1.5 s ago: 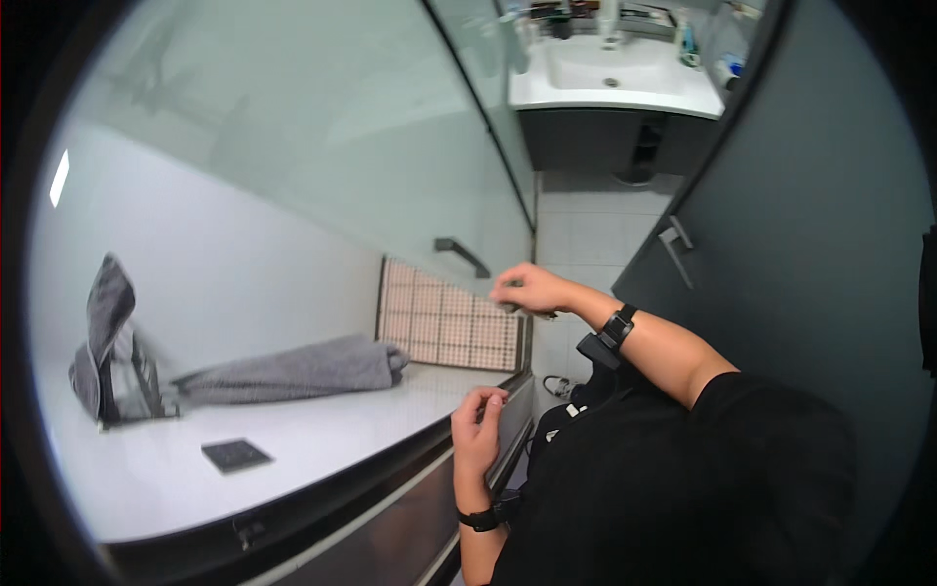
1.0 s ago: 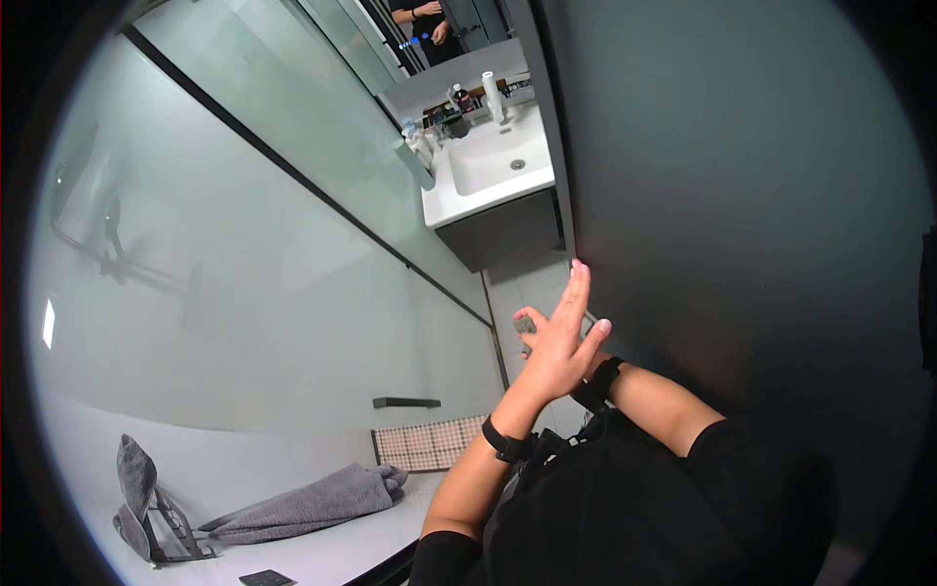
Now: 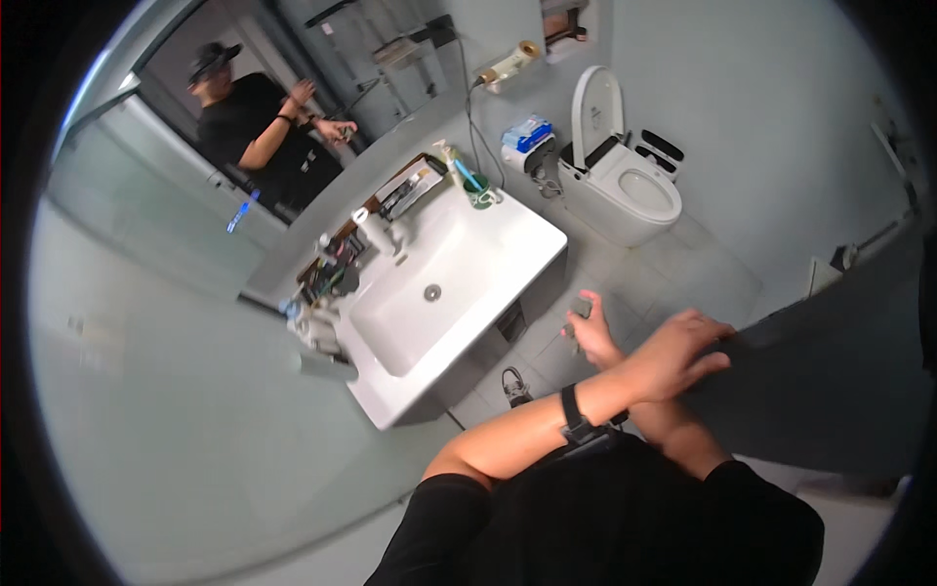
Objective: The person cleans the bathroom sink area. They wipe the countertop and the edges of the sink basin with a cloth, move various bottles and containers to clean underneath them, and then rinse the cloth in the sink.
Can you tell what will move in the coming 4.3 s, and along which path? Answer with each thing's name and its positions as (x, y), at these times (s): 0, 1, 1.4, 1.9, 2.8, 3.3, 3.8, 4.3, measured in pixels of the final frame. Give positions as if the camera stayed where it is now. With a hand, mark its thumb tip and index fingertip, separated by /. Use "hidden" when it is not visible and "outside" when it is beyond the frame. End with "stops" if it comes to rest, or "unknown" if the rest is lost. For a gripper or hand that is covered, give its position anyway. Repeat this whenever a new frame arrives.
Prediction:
small gray cleaning cloth: (580, 312) (517, 243) (536, 212) (548, 226) (531, 227) (513, 223) (502, 220) (511, 225)
dark gray door: (813, 374) (794, 451) hidden hidden hidden hidden hidden hidden
left hand: (725, 365)/(733, 331) (434, 205)/(439, 211) (495, 11)/(459, 0) (632, 36)/(613, 24) (594, 60)/(599, 61) (176, 211)/(194, 203) (168, 223)/(183, 215) (300, 174)/(303, 161)
right hand: (569, 313)/(581, 291) (520, 231)/(515, 228) (533, 205)/(530, 200) (549, 221)/(543, 214) (533, 221)/(523, 213) (520, 226)/(510, 220) (514, 220)/(503, 211) (522, 239)/(506, 232)

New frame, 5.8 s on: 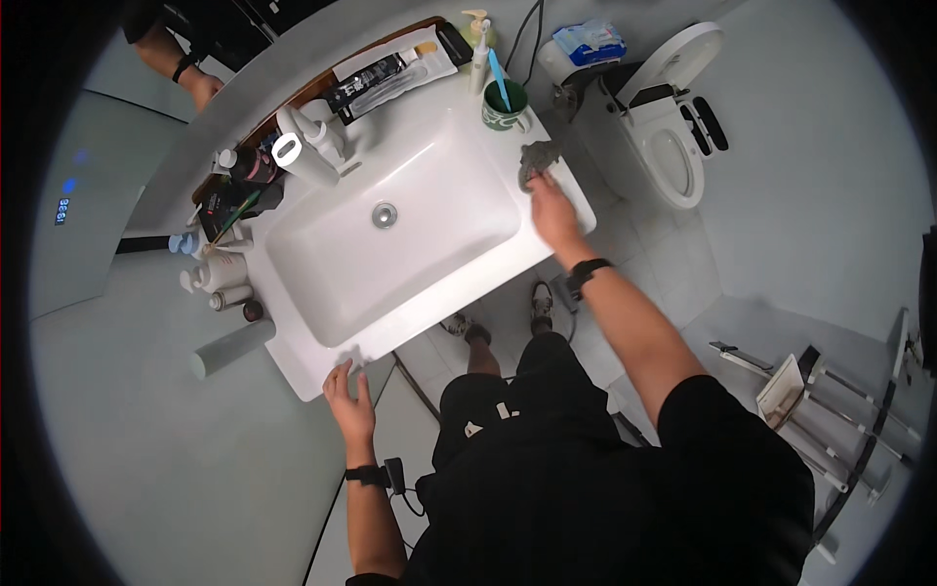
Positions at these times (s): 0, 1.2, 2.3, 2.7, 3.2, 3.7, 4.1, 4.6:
small gray cleaning cloth: (537, 160) (550, 217) (354, 345) (314, 340) (522, 227) (481, 246) (472, 251) (339, 341)
left hand: (362, 376)/(350, 361) (378, 376)/(354, 354) (358, 408)/(345, 398) (352, 397)/(335, 385) (251, 477)/(244, 486) outside outside (302, 389)/(300, 376)
right hand: (537, 193)/(530, 181) (555, 225)/(543, 218) (373, 367)/(345, 364) (337, 357)/(315, 354) (528, 243)/(506, 231) (492, 259)/(471, 246) (484, 262)/(460, 251) (358, 347)/(331, 344)

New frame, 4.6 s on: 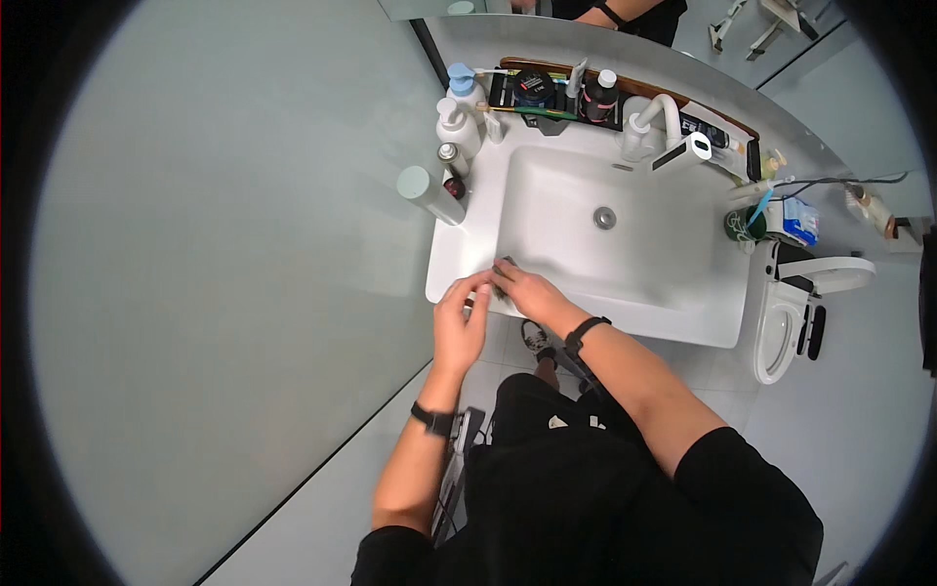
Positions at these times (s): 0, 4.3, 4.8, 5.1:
small gray cleaning cloth: (502, 275) (464, 268) (440, 259) (445, 265)
left hand: (484, 289)/(485, 276) (460, 280)/(458, 263) (439, 275)/(433, 260) (442, 277)/(439, 259)

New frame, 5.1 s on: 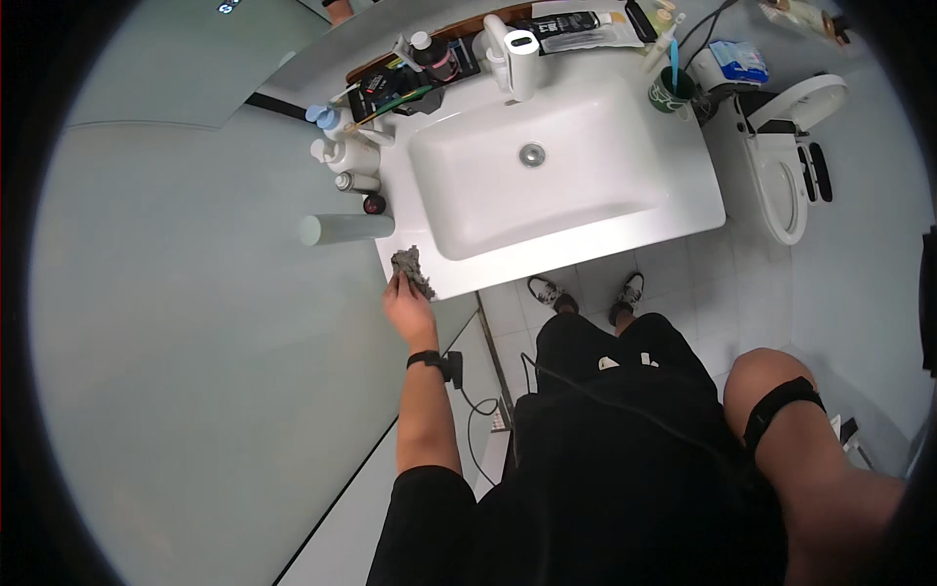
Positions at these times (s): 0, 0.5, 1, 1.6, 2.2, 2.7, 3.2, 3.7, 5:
small gray cleaning cloth: (411, 270) (441, 258) (444, 259) (446, 257) (588, 82) (567, 61) (546, 43) (526, 27) (521, 70)
left hand: (414, 282)/(403, 268) (439, 272)/(431, 257) (441, 276)/(433, 259) (442, 266)/(436, 259) (529, 132)/(499, 112) (536, 85)/(497, 76) (537, 87)/(501, 80) (533, 94)/(495, 81) (497, 111)/(473, 97)

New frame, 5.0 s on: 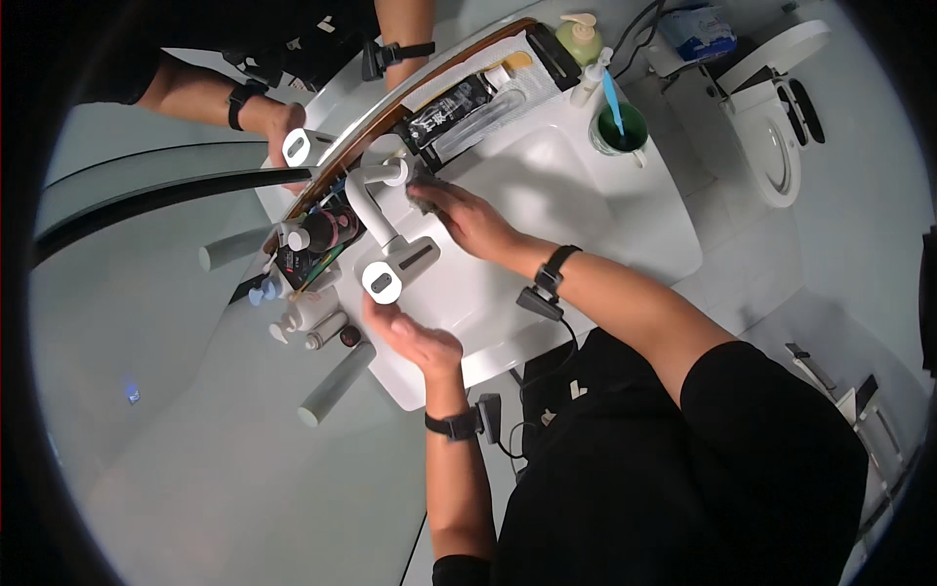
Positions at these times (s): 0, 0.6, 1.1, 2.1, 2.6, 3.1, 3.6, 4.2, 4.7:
small gray cleaning cloth: (422, 185) (424, 207) (427, 188) (412, 181) (458, 212) (412, 186) (480, 194) (421, 229) (430, 187)
left hand: (403, 303)/(379, 274) (420, 218)/(409, 202) (413, 212)/(409, 214) (413, 212)/(400, 212) (413, 210)/(394, 211) (415, 207)/(402, 208) (423, 204)/(406, 208) (414, 232)/(418, 220) (423, 193)/(415, 177)
right hand: (446, 206)/(422, 184) (435, 207)/(416, 189) (435, 177)/(431, 178) (433, 194)/(408, 194) (468, 211)/(458, 200) (435, 197)/(408, 192) (492, 204)/(484, 188) (468, 215)/(460, 194) (442, 184)/(437, 171)

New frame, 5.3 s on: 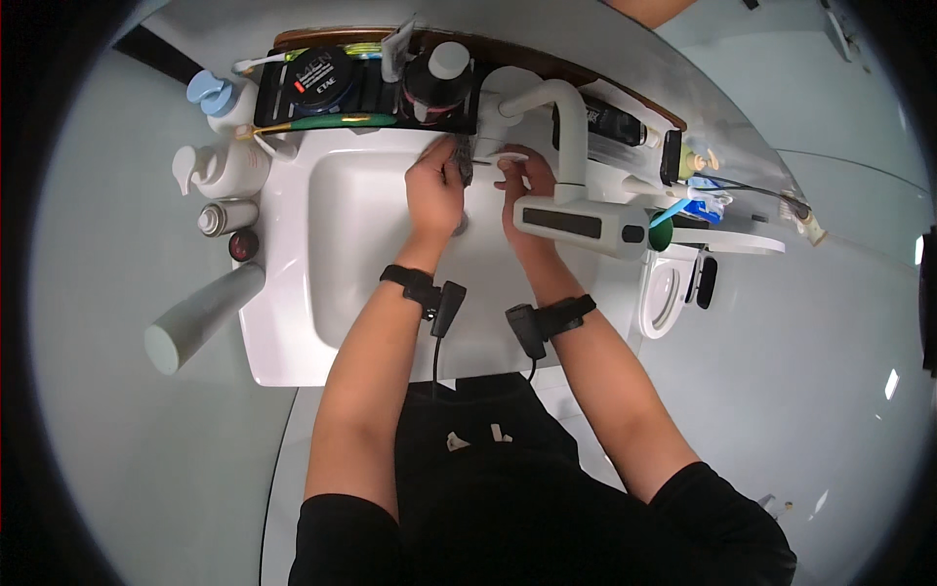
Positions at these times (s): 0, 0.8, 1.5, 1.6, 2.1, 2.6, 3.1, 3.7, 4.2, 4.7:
small gray cleaning cloth: (461, 155) (483, 142) (467, 173) (469, 174) (489, 142) (427, 236) (486, 193) (433, 157) (429, 133) (426, 109)
left hand: (450, 158)/(457, 135) (463, 169)/(488, 135) (445, 184)/(462, 154) (459, 181)/(467, 159) (478, 181)/(498, 147) (431, 250)/(430, 238) (351, 355)/(354, 337) (325, 357)/(326, 339) (332, 356)/(324, 328) (330, 355)/(322, 331)
right hand: (504, 161)/(505, 149) (503, 168)/(511, 153) (503, 169)/(506, 153) (510, 167)/(509, 152) (515, 165)/(514, 155) (471, 221)/(469, 206) (476, 200)/(487, 193) (433, 189)/(436, 161) (397, 144)/(425, 104) (397, 160)/(424, 115)

